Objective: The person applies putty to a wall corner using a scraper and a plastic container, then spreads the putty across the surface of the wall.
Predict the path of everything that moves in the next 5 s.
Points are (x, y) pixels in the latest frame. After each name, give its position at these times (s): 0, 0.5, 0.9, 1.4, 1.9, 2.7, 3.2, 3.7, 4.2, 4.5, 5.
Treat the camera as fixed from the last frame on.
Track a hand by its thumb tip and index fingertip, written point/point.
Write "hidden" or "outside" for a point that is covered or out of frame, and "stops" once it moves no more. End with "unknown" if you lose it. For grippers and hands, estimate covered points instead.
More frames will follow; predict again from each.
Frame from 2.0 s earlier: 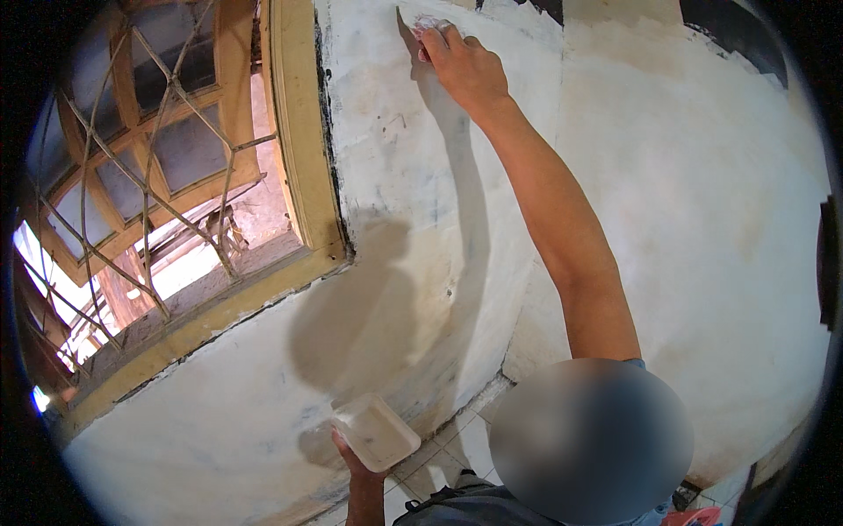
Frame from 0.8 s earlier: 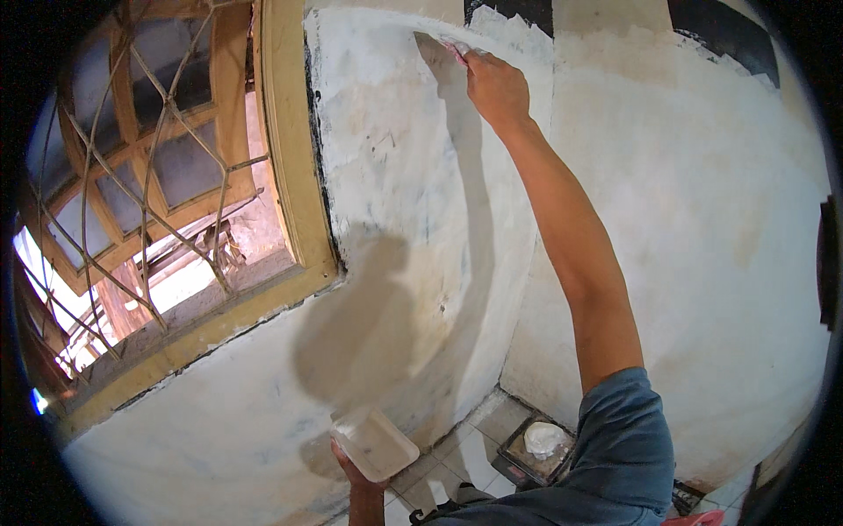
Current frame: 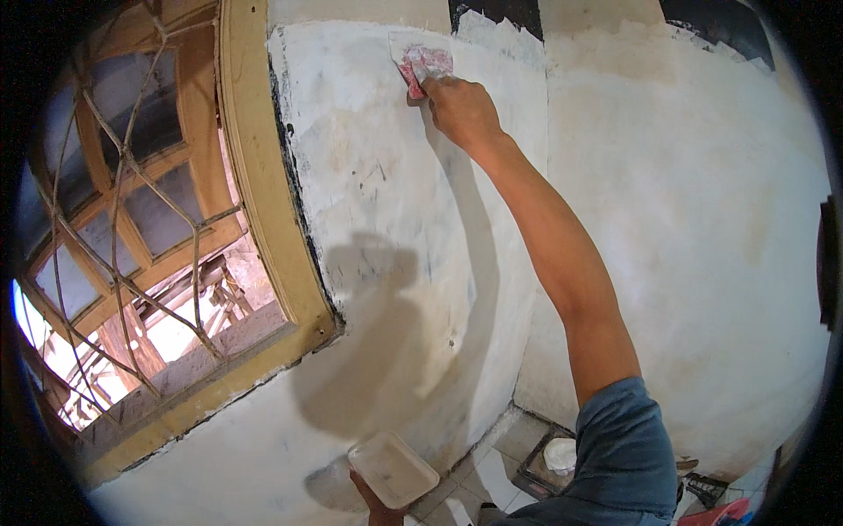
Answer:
red putty scraper: (421, 62) (547, 147) (493, 329) (468, 438) (468, 443) (447, 449) (453, 448) (462, 439) (449, 445) (459, 441) (455, 441)
translucent plastic container: (393, 471) (421, 460) (421, 472) (434, 464) (440, 455) (446, 457) (440, 453) (437, 451) (449, 452) (432, 452) (440, 451)
left hand: (345, 470)/(375, 451) (377, 453)/(406, 435) (376, 462)/(404, 443) (386, 455)/(421, 433) (398, 444)/(429, 428) (406, 440)/(443, 424) (400, 437)/(436, 423) (396, 435)/(432, 421) (408, 434)/(441, 420) (392, 439)/(429, 422) (401, 438)/(436, 422)
right hand: (437, 101)/(431, 92) (565, 182)/(561, 170) (518, 334)/(511, 327) (483, 425)/(481, 416) (482, 431)/(484, 425) (465, 435)/(463, 429) (467, 434)/(463, 428) (476, 427)/(474, 422) (465, 433)/(456, 428) (470, 426)/(467, 423) (468, 427)/(460, 424)

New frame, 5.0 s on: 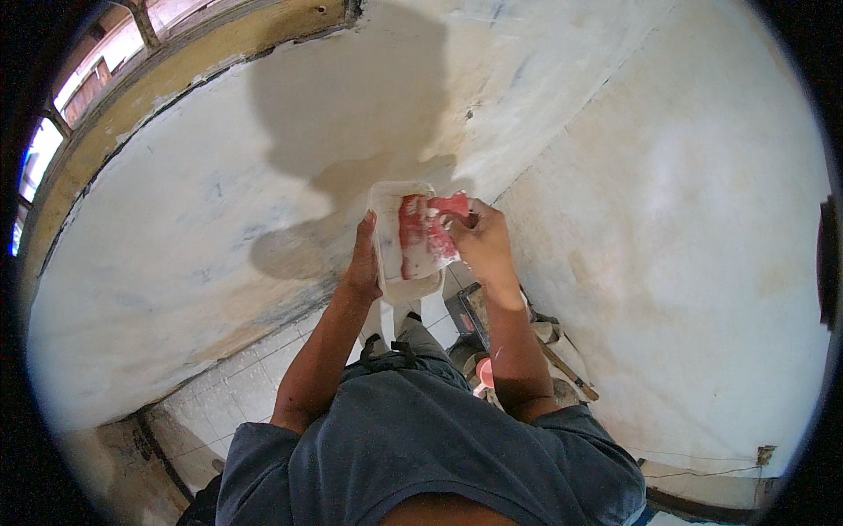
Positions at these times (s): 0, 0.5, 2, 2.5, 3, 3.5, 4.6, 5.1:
red putty scraper: (427, 234) (411, 232) (434, 233) (438, 232) (418, 238) (422, 234) (462, 213) outside
left hand: (366, 207)/(413, 202) (361, 209)/(407, 202) (344, 204)/(401, 193) (338, 212)/(390, 193) (355, 204)/(411, 197) (361, 196)/(414, 195) (397, 209)/(423, 187) (350, 197)/(392, 189)
right hand: (449, 224)/(441, 215) (436, 219)/(431, 210) (453, 219)/(463, 217) (456, 220)/(463, 210) (438, 224)/(443, 213) (437, 221)/(437, 214) (469, 218)/(466, 197) (628, 1)/outside

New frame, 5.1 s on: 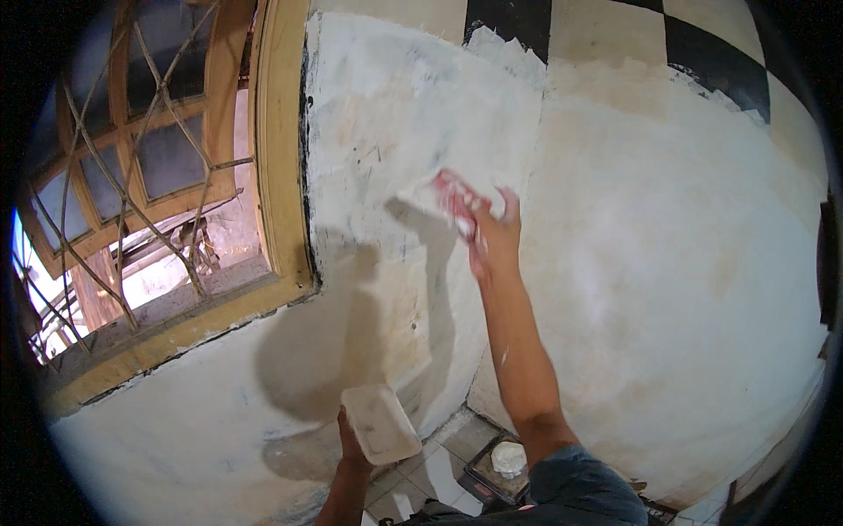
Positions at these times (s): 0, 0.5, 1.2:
red putty scraper: (445, 197) (427, 100) (437, 2)
translucent plastic container: (381, 422) (361, 435) (342, 441)
left hand: (343, 404)/(372, 393) (319, 420)/(350, 406) (299, 435)/(321, 415)
right hand: (473, 200)/(479, 190) (456, 75)/(449, 94) outside

